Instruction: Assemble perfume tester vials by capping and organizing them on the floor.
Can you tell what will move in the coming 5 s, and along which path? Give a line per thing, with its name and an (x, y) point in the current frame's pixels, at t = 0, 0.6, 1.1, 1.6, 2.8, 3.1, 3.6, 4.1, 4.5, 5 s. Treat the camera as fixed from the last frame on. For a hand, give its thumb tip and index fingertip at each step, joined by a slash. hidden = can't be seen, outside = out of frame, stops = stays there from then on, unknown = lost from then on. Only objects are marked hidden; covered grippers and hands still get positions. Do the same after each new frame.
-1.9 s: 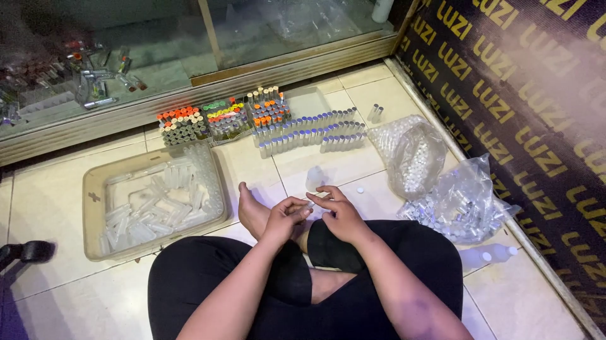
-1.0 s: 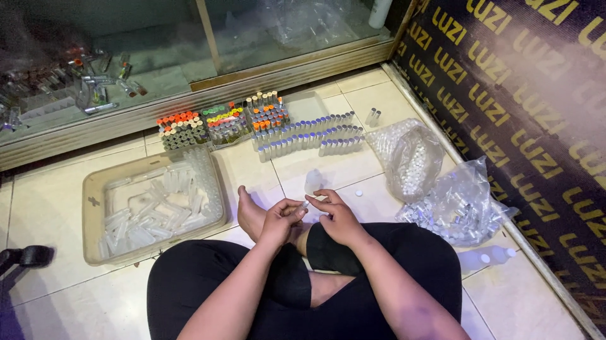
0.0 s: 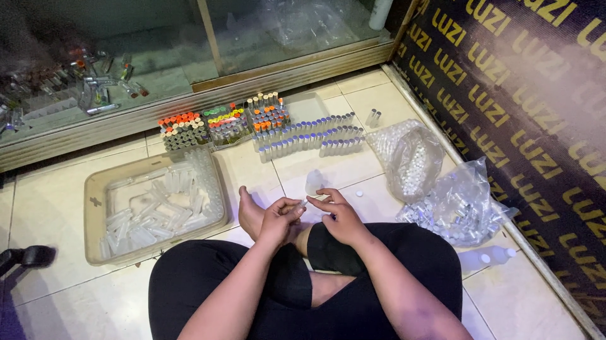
frosted glass roller vial: (297, 207) (297, 208) (297, 206) (302, 210) (305, 213) (293, 208) (289, 197) (286, 196) (288, 204) (304, 218)
left hand: (304, 209)/(300, 202) (305, 211)/(303, 203) (304, 210)/(300, 202) (309, 213)/(305, 203) (310, 216)/(308, 206) (298, 208)/(297, 202) (291, 196)/(293, 193) (286, 190)/(293, 187) (289, 197)/(297, 194) (303, 212)/(311, 212)
right hand: (328, 218)/(308, 199) (326, 218)/(306, 199) (327, 216)/(308, 199) (316, 205)/(314, 202) (320, 204)/(317, 208) (343, 186)/(342, 193) (371, 175)/(368, 177) (365, 182)/(365, 178) (369, 197)/(367, 189) (452, 188)/(452, 185)

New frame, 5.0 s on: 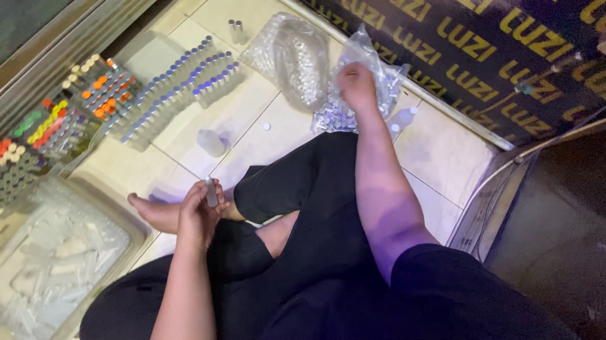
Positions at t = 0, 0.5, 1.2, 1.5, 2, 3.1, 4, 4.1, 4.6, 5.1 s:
frosted glass roller vial: (211, 193) (229, 187) (228, 185) (211, 192) (193, 190) (214, 197) stops
left hand: (205, 188)/(216, 182) (229, 180)/(236, 180) (234, 181)/(233, 184) (218, 186)/(219, 191) (197, 183)/(200, 186) (223, 196)/(216, 187) stops
right hand: (340, 78)/(340, 74) (359, 90)/(360, 89) (360, 100)/(362, 93) (354, 91)/(360, 90) (362, 79)/(365, 78) (223, 185)/(220, 178) (228, 189)/(224, 183) (224, 179)/(234, 190) (227, 190)/(225, 183) (226, 191)/(224, 183)

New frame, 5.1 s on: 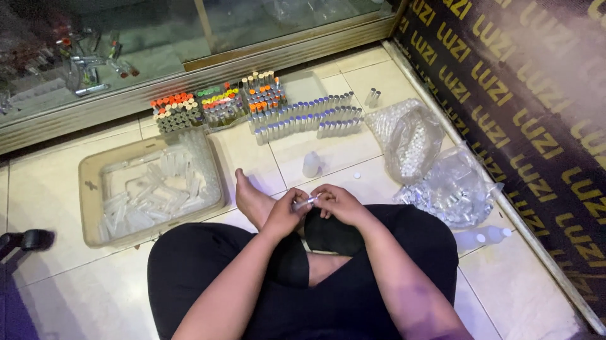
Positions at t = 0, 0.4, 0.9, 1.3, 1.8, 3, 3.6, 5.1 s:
frosted glass roller vial: (301, 204) (304, 204) (302, 202) (302, 204) (306, 204) (426, 147) (313, 190) (323, 182)
silver metal vial cap: (313, 199) (314, 200) (312, 199) (312, 201) (316, 202) (455, 157) (335, 185) (343, 180)
left hand: (312, 207)/(308, 199) (314, 206)/(311, 198) (311, 205)/(309, 197) (311, 206)/(309, 199) (312, 208)/(311, 203) (247, 166)/(253, 170) (276, 172)/(240, 168) (262, 164)/(242, 164)
right hand: (314, 202)/(313, 195) (317, 198)/(316, 200) (316, 197)/(314, 201) (315, 196)/(313, 204) (313, 203)/(313, 204) (436, 150)/(443, 147) (320, 196)/(319, 186) (328, 193)/(329, 180)

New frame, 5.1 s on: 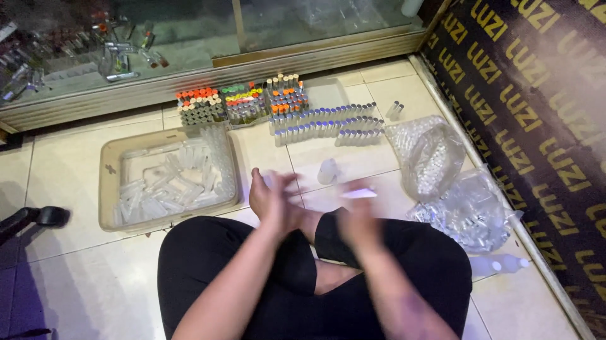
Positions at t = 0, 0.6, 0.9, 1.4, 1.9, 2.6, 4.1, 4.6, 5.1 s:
frosted glass roller vial: (339, 194) (306, 213) (378, 173) (377, 174) (361, 190) (382, 187) (371, 182) (372, 186) (335, 211)
silver metal vial cap: (360, 194) (318, 212) (400, 183) (399, 182) (380, 192) (400, 196) (394, 189) (393, 188) (351, 204)
left hand: (280, 169)/(260, 167) (280, 182)/(303, 187) (261, 171)/(258, 168) (257, 172)/(271, 170) (255, 170)/(282, 171) (250, 167)/(279, 169) (237, 166)/(261, 165) (236, 165)/(259, 164) (267, 167)/(263, 165)
right hand: (343, 205)/(345, 192) (301, 211)/(303, 206) (383, 174)/(387, 171) (382, 175)/(388, 170) (367, 193)/(363, 185) (382, 194)/(391, 186) (375, 191)/(379, 177) (382, 187)/(378, 180) (340, 208)/(337, 203)

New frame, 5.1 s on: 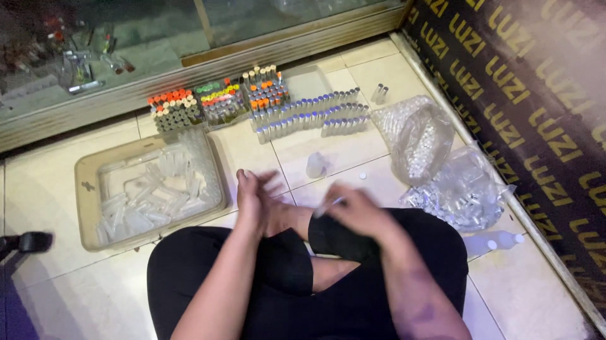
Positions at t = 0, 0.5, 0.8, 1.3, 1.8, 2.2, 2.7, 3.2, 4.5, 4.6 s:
frosted glass roller vial: (323, 209) (308, 212) (288, 223) (294, 220) (294, 220) (375, 175) (386, 172) (390, 160) (291, 231) (307, 212)
silver metal vial cap: (338, 200) (323, 206) (302, 222) (307, 219) (307, 217) (393, 184) (401, 183) (409, 178) (332, 205) (327, 207)
left hand: (249, 170)/(245, 167) (252, 176)/(279, 175) (269, 176)/(246, 173) (282, 179)/(244, 170) (287, 183)/(237, 169) (228, 174)/(253, 172) (225, 176)/(249, 170) (230, 173)/(249, 170) (256, 182)/(304, 189) (241, 174)/(287, 177)
right hand: (327, 205)/(324, 200) (308, 209)/(307, 208) (282, 230)/(290, 206) (287, 222)/(289, 216) (290, 218)/(296, 214) (372, 184)/(385, 173) (380, 183)/(394, 172) (396, 163)/(402, 164) (289, 230)/(289, 223) (315, 211)/(314, 207)

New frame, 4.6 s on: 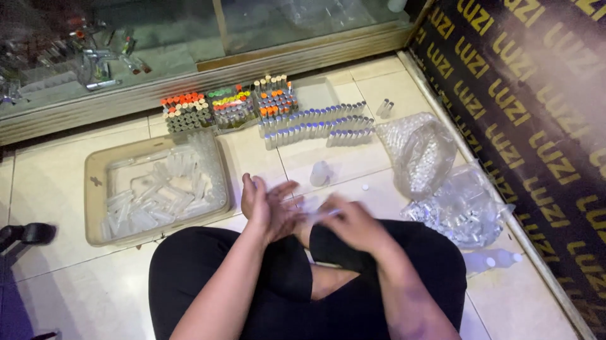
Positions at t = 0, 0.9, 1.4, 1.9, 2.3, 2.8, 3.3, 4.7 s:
frosted glass roller vial: (313, 216) (296, 240) (288, 234) (293, 228) (372, 192) (375, 187) (369, 185) (348, 188)
silver metal vial cap: (332, 212) hidden hidden (311, 227) (391, 200) (396, 195) (391, 195) (373, 192)
left hand: (251, 176)/(294, 182) (265, 191)/(309, 200) (261, 185)/(302, 191) (269, 181)/(317, 189) (236, 175)/(264, 171) (232, 176)/(259, 173) (238, 175)/(271, 171) (240, 177)/(273, 175)
right hand: (321, 216)/(320, 212) (298, 234)/(295, 230) (286, 231)/(293, 228) (289, 226)/(294, 219) (371, 192)/(380, 195) (378, 189)/(390, 185) (375, 187)/(382, 190) (354, 182)/(360, 186)

